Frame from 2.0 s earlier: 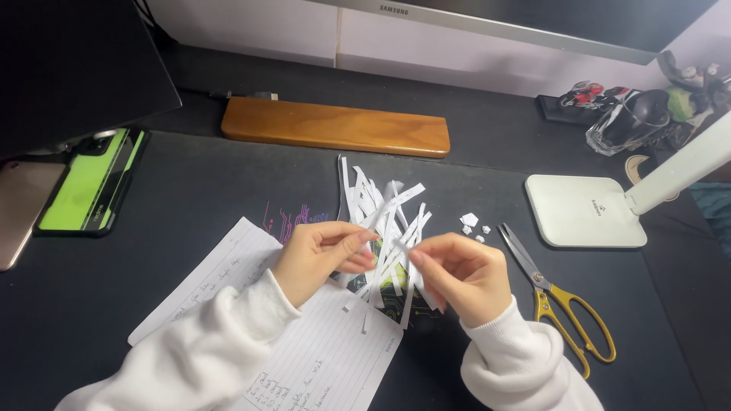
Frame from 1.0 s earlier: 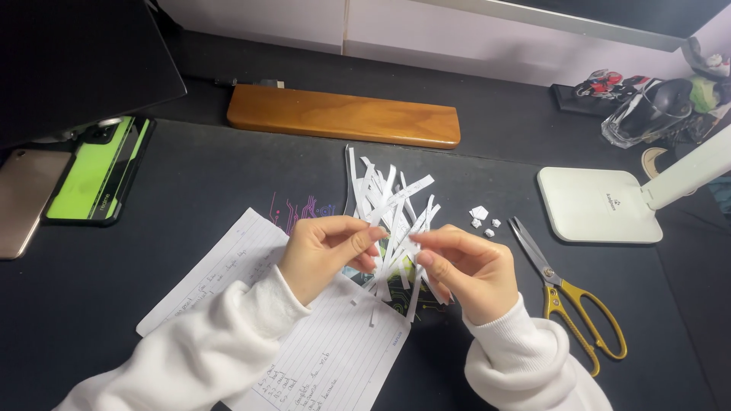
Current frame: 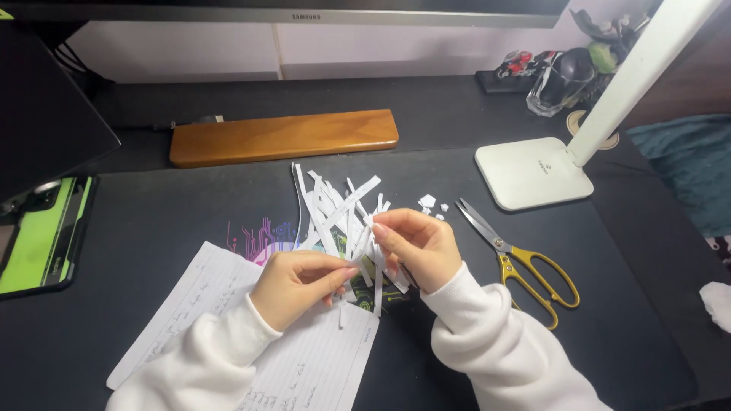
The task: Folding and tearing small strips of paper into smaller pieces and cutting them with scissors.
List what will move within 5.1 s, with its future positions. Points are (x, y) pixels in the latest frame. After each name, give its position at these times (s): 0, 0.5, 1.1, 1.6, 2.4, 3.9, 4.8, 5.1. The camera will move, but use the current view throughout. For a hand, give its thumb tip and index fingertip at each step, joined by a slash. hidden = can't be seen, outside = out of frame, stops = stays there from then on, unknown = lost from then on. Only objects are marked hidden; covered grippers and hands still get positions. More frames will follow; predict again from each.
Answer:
long white paper strip: (365, 237) (369, 235) (344, 248) (347, 253) (347, 258) (339, 265) (338, 256) (337, 257)
left hand: (354, 275)/(358, 267) (352, 271)/(356, 266) (355, 264)/(352, 255) (353, 263)/(353, 259) (353, 264)/(357, 256) (340, 260)/(352, 263) (329, 256)/(338, 259) (329, 259)/(338, 262)
right hand: (375, 230)/(373, 222) (382, 227)/(369, 214) (350, 249)/(344, 243) (343, 261)/(344, 246) (355, 249)/(346, 252) (357, 259)/(348, 266) (351, 257)/(347, 255) (345, 260)/(343, 255)

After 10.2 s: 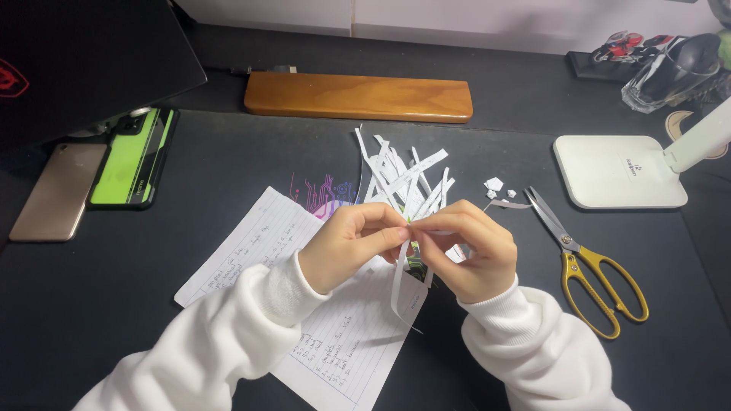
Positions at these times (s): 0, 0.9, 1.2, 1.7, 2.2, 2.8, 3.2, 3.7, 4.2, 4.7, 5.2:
long white paper strip: (409, 231) (409, 231) (412, 226) (417, 241) (420, 230) (412, 228) (413, 223) (419, 228) (416, 244) (416, 234) (416, 232)
left hand: (407, 232)/(415, 234) (405, 228)/(415, 230) (406, 224)/(410, 223) (417, 237)/(421, 252) (418, 235)/(422, 236) (411, 224)/(421, 229) (408, 227)/(419, 223) (417, 231)/(421, 228) (422, 248)/(422, 265) (420, 261)/(423, 221) (413, 235)/(416, 221)
right hand: (415, 230)/(412, 225) (422, 233)/(416, 228) (421, 232)/(417, 223) (419, 245)/(418, 233) (426, 227)/(423, 226) (433, 224)/(419, 228) (424, 230)/(414, 216) (422, 233)/(418, 225) (421, 250)/(416, 243) (422, 237)/(419, 240) (422, 236)/(418, 235)

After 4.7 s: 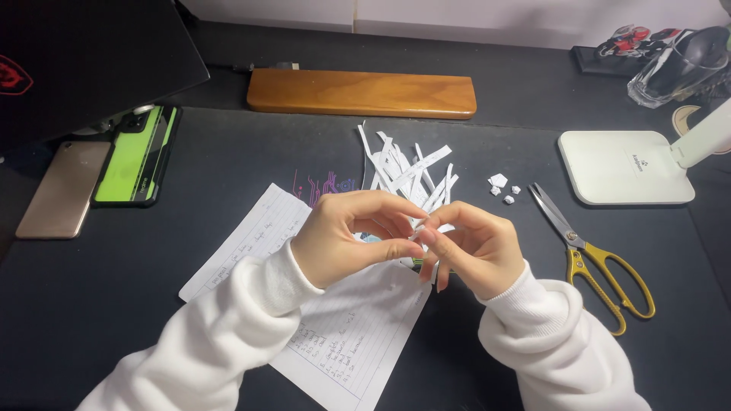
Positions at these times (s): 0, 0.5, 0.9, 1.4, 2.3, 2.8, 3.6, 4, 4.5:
long white paper strip: (418, 231) (417, 228) (421, 231) (420, 246) (414, 226) (418, 238) (425, 239) (417, 242) (405, 241)
left hand: (422, 257)/(425, 217) (414, 231)/(417, 218) (406, 239)/(423, 216) (413, 246)/(417, 239) (405, 221)/(409, 215) (414, 239)/(418, 232) (416, 248)/(420, 230) (408, 240)/(408, 219) (403, 229)/(404, 217)
right hand: (424, 233)/(421, 237) (423, 233)/(419, 232) (432, 232)/(428, 234) (417, 243)/(415, 242) (423, 244)/(423, 256) (421, 248)/(422, 241) (416, 244)/(417, 232) (417, 243)/(417, 236) (414, 245)/(415, 240)

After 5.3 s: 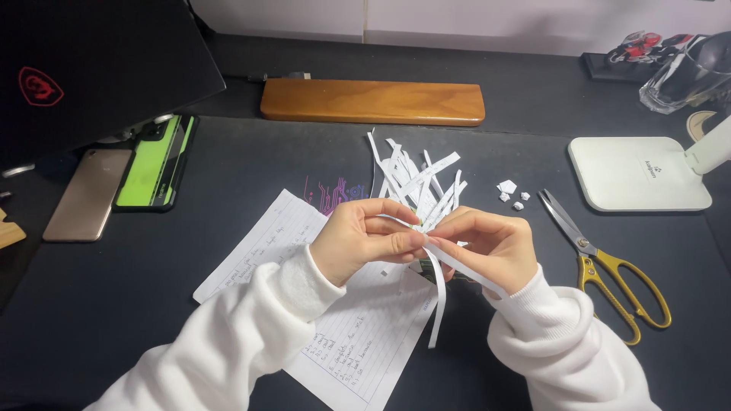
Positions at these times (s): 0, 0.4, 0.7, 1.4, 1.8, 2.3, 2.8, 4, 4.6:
long white paper strip: (425, 237) (422, 232) (415, 223) (425, 233) (432, 225) (427, 229) (430, 241) (427, 238) (433, 229)
left hand: (421, 241)/(419, 223) (421, 227)/(419, 216) (409, 214)/(416, 211) (420, 230)/(427, 221) (434, 251)/(429, 227) (418, 228)/(419, 216) (433, 244)/(439, 233) (422, 236)/(421, 225) (421, 237)/(431, 215)
right hand: (429, 248)/(430, 238) (433, 239)/(428, 230) (533, 194)/(511, 179) (434, 230)/(431, 231) (424, 242)/(432, 233) (448, 234)/(438, 232) (438, 252)/(441, 247) (433, 248)/(435, 242) (442, 239)/(446, 224)

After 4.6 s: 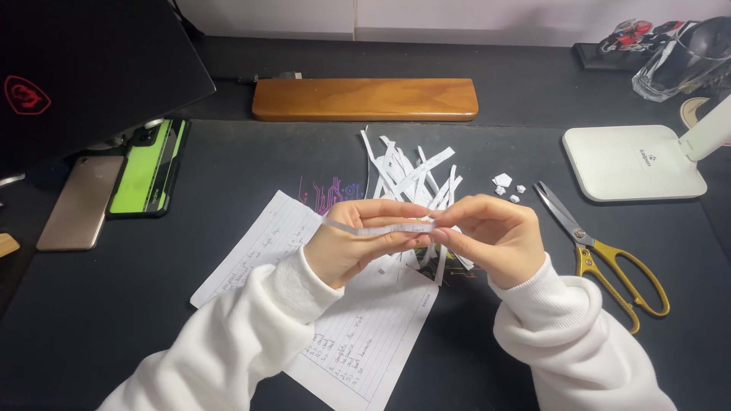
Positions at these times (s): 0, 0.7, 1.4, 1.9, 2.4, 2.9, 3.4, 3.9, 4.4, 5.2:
left hand: (415, 235)/(425, 213) (432, 241)/(426, 224) (408, 213)/(409, 207) (420, 222)/(423, 216) (425, 239)/(430, 222) (424, 244)/(426, 229) (428, 242)/(428, 231) (421, 238)/(422, 220) (420, 229)/(420, 224) (415, 229)/(416, 215)
right hand: (437, 237)/(440, 221) (430, 250)/(428, 237) (439, 222)/(435, 228) (423, 229)/(423, 235) (424, 237)/(433, 231) (437, 248)/(433, 235) (432, 243)/(435, 233) (422, 234)/(423, 227) (436, 232)/(434, 226) (436, 229)/(434, 233)

